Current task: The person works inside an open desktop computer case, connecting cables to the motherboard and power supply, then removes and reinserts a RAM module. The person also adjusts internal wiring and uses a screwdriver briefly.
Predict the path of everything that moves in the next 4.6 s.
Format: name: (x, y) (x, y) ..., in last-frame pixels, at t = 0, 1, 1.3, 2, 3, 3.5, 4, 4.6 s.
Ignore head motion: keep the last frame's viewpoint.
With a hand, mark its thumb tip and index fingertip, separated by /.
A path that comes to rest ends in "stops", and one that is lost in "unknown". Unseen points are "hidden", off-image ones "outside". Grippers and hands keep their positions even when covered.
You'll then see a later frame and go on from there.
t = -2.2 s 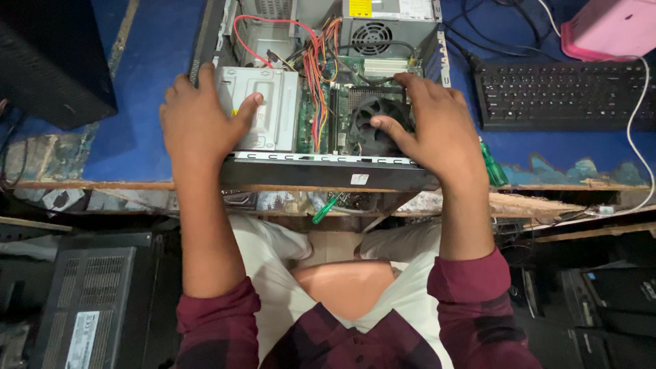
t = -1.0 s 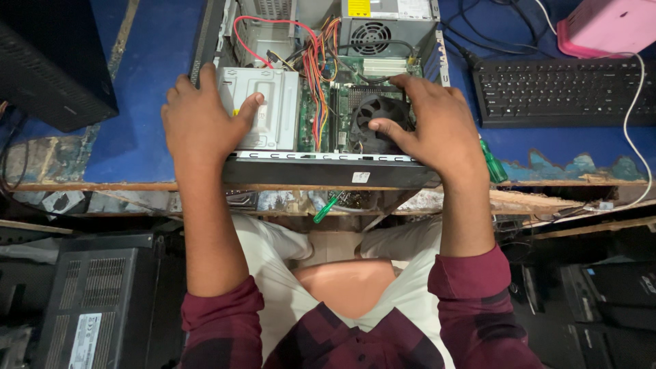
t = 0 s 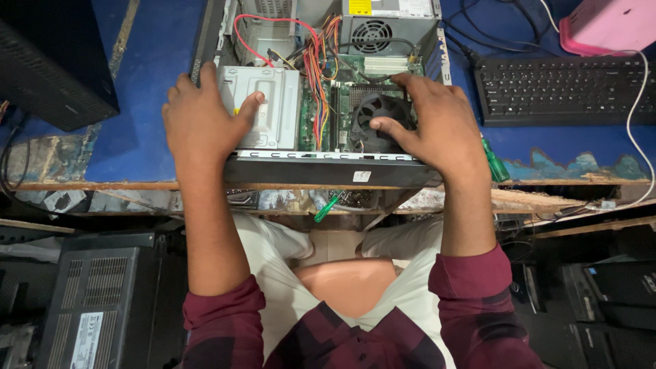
open desktop computer case: (323, 81) (320, 89) (321, 90) (341, 90) (342, 71) (341, 60) (332, 67) (332, 84)
left hand: (260, 100)/(207, 67) (251, 99)/(202, 64) (249, 101)/(209, 71) (202, 103)/(211, 74) (214, 97)/(221, 58) (218, 107)/(221, 64) (199, 84)/(209, 56) (199, 88)/(212, 61)
right hand: (373, 126)/(400, 76) (395, 109)/(416, 88) (429, 135)/(445, 110) (434, 141)/(440, 102) unknown

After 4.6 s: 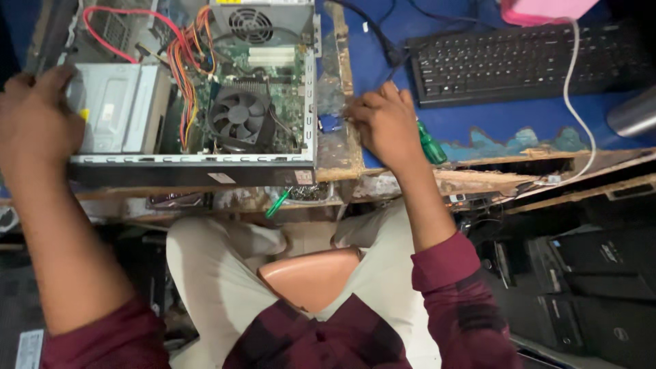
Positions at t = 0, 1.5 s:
left hand: (61, 107)/(68, 76) (73, 89)/(62, 67)

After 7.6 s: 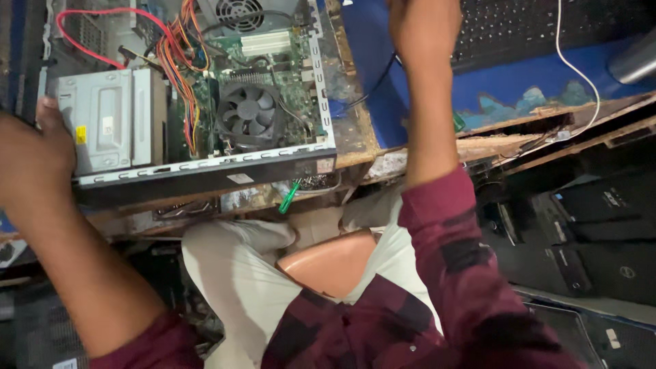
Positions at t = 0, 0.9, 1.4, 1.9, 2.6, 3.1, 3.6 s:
open desktop computer case: (188, 74) (189, 82) (186, 78) (179, 81) (170, 86) stops
thin black USB cable: hidden (359, 81) (416, 54) (360, 119) (343, 90) (336, 88) (337, 87)
left hand: (52, 107)/(13, 117) (70, 119)/(22, 132) (61, 123)/(7, 112) unknown

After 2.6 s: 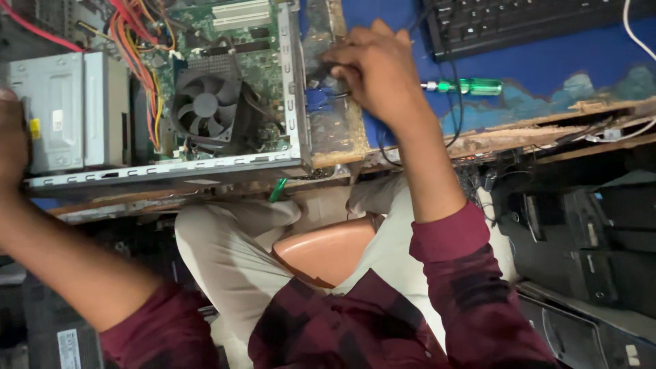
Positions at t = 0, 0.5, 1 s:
right hand: (338, 73)/(327, 59) (327, 68)/(330, 57) (330, 60)/(333, 61)

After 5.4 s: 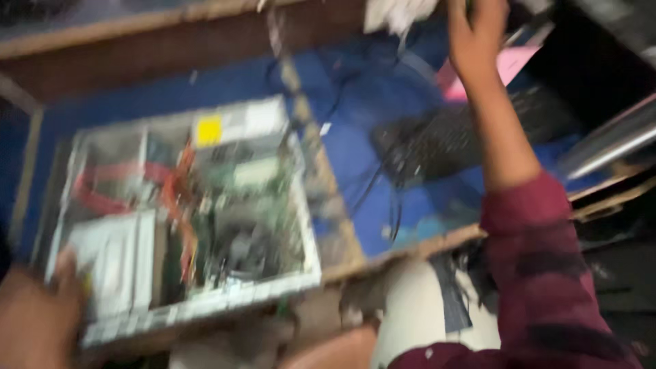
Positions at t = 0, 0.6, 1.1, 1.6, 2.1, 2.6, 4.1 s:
open desktop computer case: (187, 205) (178, 203) (179, 207) (179, 206) (176, 213) (177, 205) (175, 215)
large green-handled screwdriver: hidden (348, 246) (344, 196) (355, 210) (354, 212) (342, 213) (354, 222)
left hand: (94, 224)/(57, 240) (50, 250)/(2, 279) (50, 250)/(8, 276) (49, 252)/outside (29, 258)/outside (44, 252)/outside (49, 265)/outside
right hand: (448, 32)/(452, 15) (346, 253)/(349, 242) (345, 210)/(342, 195) (350, 213)/(349, 205) (346, 212)/(351, 199) (329, 219)/(340, 208) (329, 237)/(339, 210)

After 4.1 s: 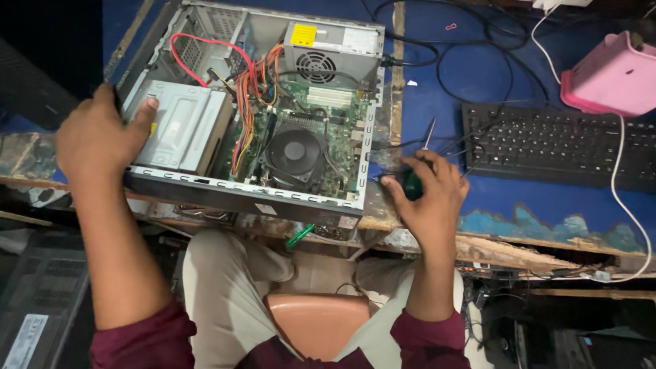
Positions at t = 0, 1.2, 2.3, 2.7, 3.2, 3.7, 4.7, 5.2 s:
large green-handled screwdriver: (414, 176) (413, 169) (416, 160) (417, 155) (420, 163) stops
right hand: (385, 181)/(405, 160) (394, 180)/(408, 167) (430, 180)/(435, 177) (420, 173)/(417, 157) (406, 172)/(413, 157) (404, 173)/(413, 157) (414, 179)/(423, 185) (226, 260)/(235, 245)

